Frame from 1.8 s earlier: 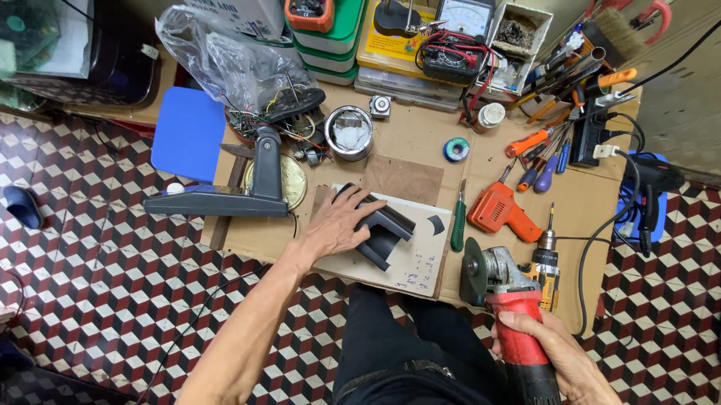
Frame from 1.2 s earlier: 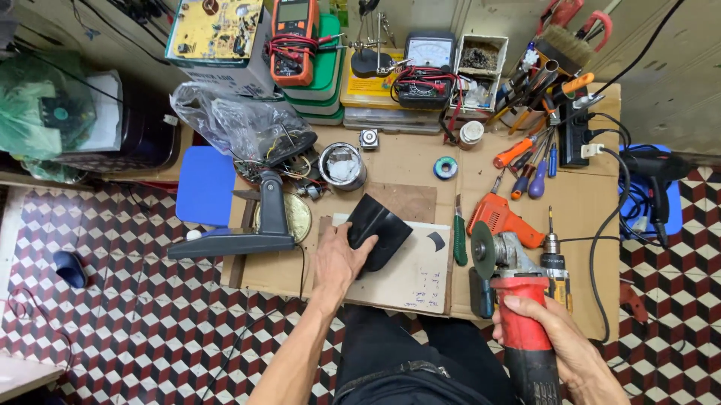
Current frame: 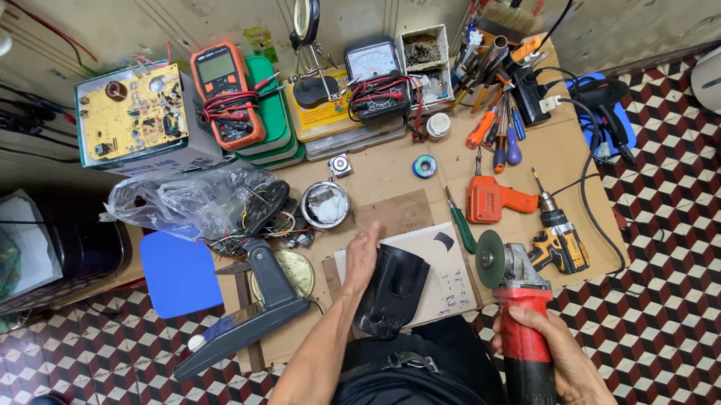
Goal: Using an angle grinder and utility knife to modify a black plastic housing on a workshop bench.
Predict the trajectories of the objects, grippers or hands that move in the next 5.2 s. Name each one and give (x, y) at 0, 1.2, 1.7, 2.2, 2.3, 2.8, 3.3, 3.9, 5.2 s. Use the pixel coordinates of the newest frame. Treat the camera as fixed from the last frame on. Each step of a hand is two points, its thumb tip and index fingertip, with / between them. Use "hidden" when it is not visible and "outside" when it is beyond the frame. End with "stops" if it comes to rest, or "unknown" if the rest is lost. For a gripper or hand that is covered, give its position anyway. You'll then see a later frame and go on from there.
black plastic housing: (393, 290) (401, 289) (405, 273) (401, 270) stops
red and black angle grinder: (523, 317) (521, 311) (477, 301) (446, 294) (445, 293) (441, 294) (438, 291) (437, 292) (438, 285)
left hand: (379, 229)/(378, 246) (409, 337)/(366, 281) (423, 314)/(382, 266) (425, 307)/(383, 263) stops
right hand: (514, 307)/(500, 309) (511, 300)/(499, 299) (465, 288)/(456, 288) (431, 282)/(428, 286) (429, 282)/(427, 288) (426, 284)/(424, 287) (421, 280)/(421, 286) (421, 281)/(422, 291) (422, 274)/(422, 286)

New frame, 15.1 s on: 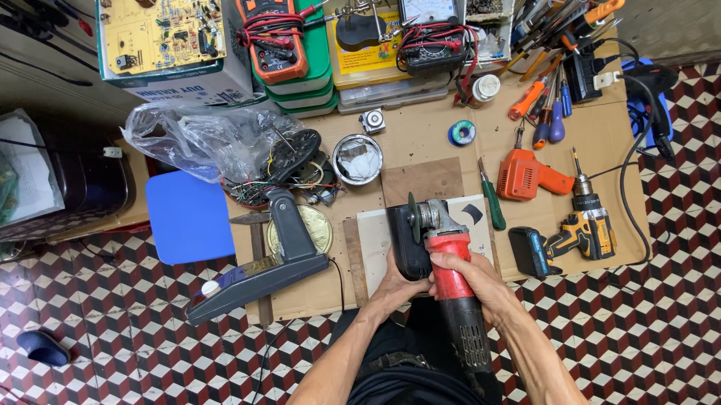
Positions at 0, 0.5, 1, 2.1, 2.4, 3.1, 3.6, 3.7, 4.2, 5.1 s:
red and black angle grinder: (453, 269) (453, 270) (454, 263) (454, 266) (453, 258) (454, 266) (453, 260) (453, 258) (463, 240) (517, 273)
right hand: (438, 257)/(435, 269) (437, 258)/(435, 269) (438, 251)/(435, 263) (439, 254)/(436, 267) (439, 246)/(435, 257) (439, 254)/(435, 267) (438, 247)/(435, 260) (438, 245)/(434, 258) (449, 224)/(444, 234) (514, 252)/(499, 249)

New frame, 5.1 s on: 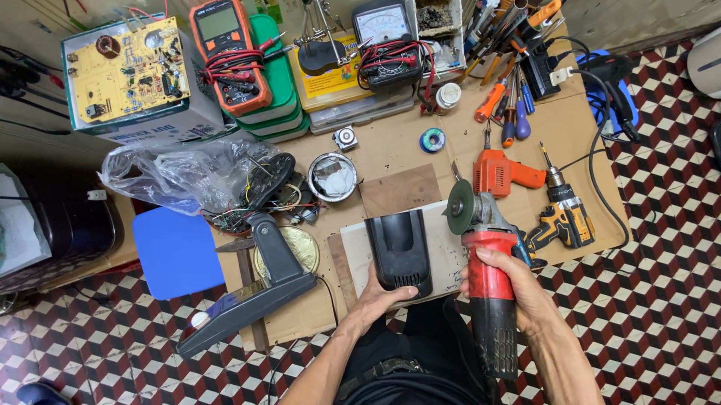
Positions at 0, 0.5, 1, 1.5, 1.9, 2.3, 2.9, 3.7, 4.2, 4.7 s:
black plastic housing: (400, 256) (369, 265) (364, 253) (379, 245) (386, 246) (388, 245) (388, 241) stops
red and black angle grinder: (490, 272) (503, 280) (507, 292) (544, 293) (557, 272) (527, 274) (503, 274) (487, 270) stops
left hand: (415, 292)/(382, 255) (361, 307)/(351, 260) (346, 287)/(327, 250) (343, 252)/(337, 236) (373, 240)/(341, 238) (383, 242)/(347, 227) (383, 239)/(351, 218) stops
right hand: (484, 252)/(471, 251) (498, 258)/(485, 256) (501, 272)/(488, 266) (527, 285)/(522, 286) (537, 277)/(537, 277) (508, 284)/(515, 284) (482, 281)/(488, 279) (466, 278)/(472, 274) stops

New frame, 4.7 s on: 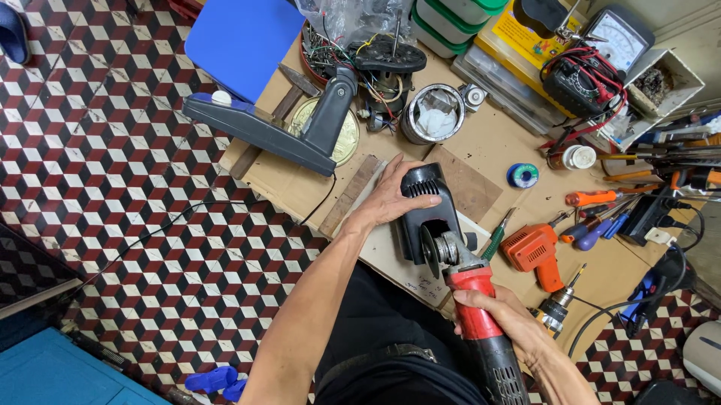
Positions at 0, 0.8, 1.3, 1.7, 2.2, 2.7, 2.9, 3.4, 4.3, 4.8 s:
red and black angle grinder: (477, 304) (475, 304) (473, 303) (481, 307) (477, 305) (477, 307) (477, 312) (476, 305) (479, 312) (495, 333)
right hand: (460, 293)/(457, 300) (460, 292)/(457, 299) (459, 292)/(454, 298) (466, 296)/(461, 302) (460, 295)/(457, 300) (459, 297)/(458, 302) (461, 303)/(459, 309) (459, 295)/(457, 301) (462, 304)/(460, 310) (476, 323)/(474, 330)

